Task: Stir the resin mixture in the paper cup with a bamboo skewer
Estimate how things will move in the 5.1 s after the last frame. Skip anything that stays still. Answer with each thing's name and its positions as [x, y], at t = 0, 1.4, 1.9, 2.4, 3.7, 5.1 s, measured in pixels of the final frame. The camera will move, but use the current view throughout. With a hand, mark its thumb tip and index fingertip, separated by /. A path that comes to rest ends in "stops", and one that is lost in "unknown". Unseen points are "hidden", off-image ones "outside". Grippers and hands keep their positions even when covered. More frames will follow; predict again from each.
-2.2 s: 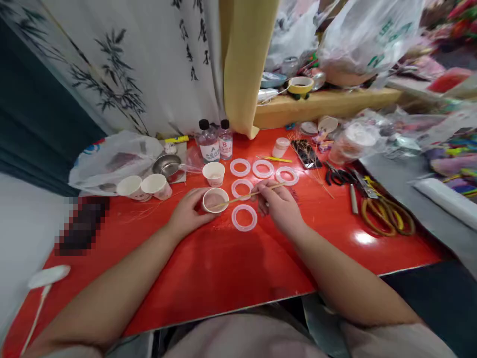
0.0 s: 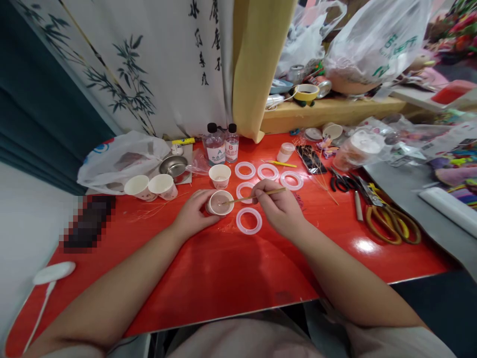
bamboo skewer: [251, 198] [254, 197] [254, 197] [254, 201] [268, 182] [253, 196]
right hand: [256, 192]/[252, 200] [257, 192]/[254, 201] [260, 190]/[255, 199] [258, 195]/[255, 202] [287, 173]/[285, 179] [263, 184]/[263, 192]

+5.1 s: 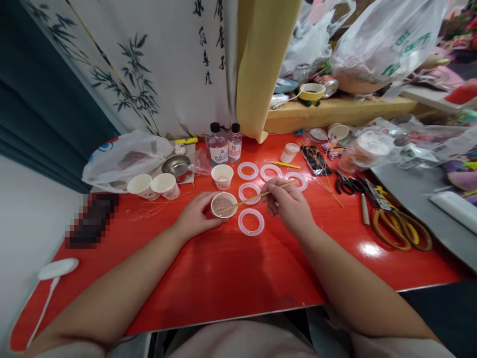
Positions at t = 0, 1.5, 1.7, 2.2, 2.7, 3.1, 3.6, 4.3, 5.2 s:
bamboo skewer: [256, 197] [252, 186] [249, 181] [262, 167] [271, 165] [250, 187] [251, 178] [271, 164] [251, 183]
left hand: [226, 219]/[226, 196] [223, 214]/[222, 192] stops
right hand: [266, 185]/[265, 193] [255, 174]/[255, 180] [260, 170]/[261, 173] [280, 158]/[282, 159] [286, 155]/[287, 159] [254, 187]/[252, 192] [266, 166]/[267, 169] [286, 153]/[290, 157] [258, 173]/[258, 177]

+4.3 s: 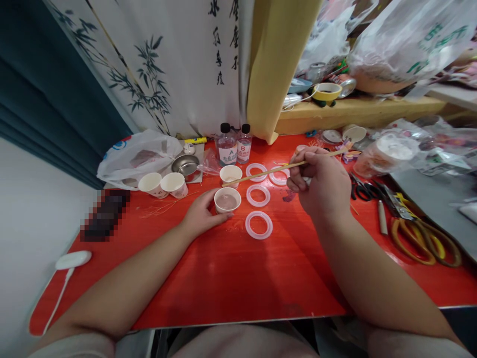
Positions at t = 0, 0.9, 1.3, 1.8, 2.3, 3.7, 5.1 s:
bamboo skewer: [283, 167] [260, 186] [287, 169] [287, 172] [256, 192] [260, 193] [260, 193]
right hand: [300, 156]/[304, 160] [268, 175]/[268, 180] [302, 157]/[303, 164] [296, 163]/[295, 169] [258, 185]/[256, 195] [262, 187]/[261, 197] [263, 187]/[260, 197]

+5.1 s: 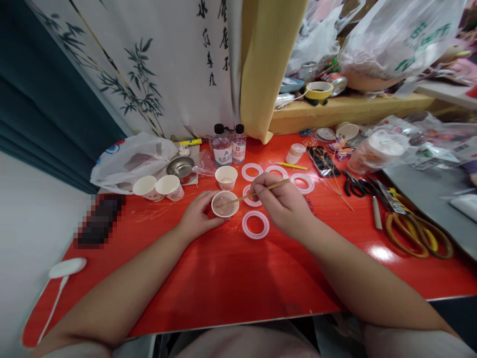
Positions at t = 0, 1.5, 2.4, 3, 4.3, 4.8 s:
right hand: [256, 187]/[254, 197] [260, 185]/[253, 159] [256, 189]/[248, 188] [257, 190]/[254, 194] [257, 192]/[256, 199] [256, 193]/[255, 199]

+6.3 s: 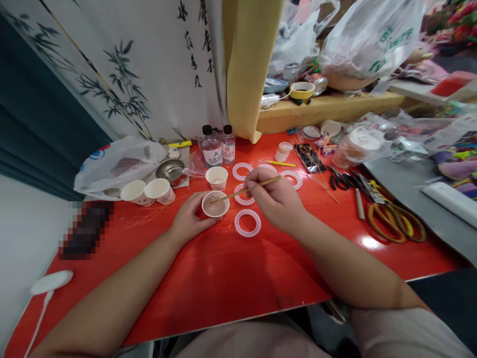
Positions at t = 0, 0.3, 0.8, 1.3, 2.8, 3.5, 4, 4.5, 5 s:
bamboo skewer: [245, 190] [250, 182] [251, 186] [254, 194] [253, 199] [251, 198] [251, 198] [252, 197] [246, 204]
right hand: [247, 185]/[248, 192] [256, 169]/[256, 178] [258, 175]/[260, 178] [269, 185]/[270, 188] [260, 189]/[261, 193] [262, 189]/[260, 194] [263, 188]/[262, 193] [265, 188]/[264, 194] [247, 201]/[245, 207]

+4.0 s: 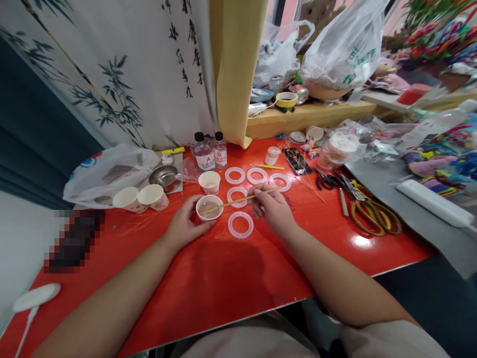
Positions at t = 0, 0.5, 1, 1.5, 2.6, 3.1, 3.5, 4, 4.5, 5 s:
bamboo skewer: [242, 200] [243, 198] [237, 205] [234, 194] [239, 195] [235, 196] [236, 197] [234, 195] [235, 201] [236, 195]
right hand: [253, 190]/[252, 195] [255, 189]/[254, 195] [238, 201]/[236, 207] [234, 192]/[234, 200] [236, 191]/[237, 199] [236, 190]/[237, 198] [237, 191]/[238, 200] [235, 192]/[236, 199] [235, 196]/[235, 204] [237, 191]/[237, 199]

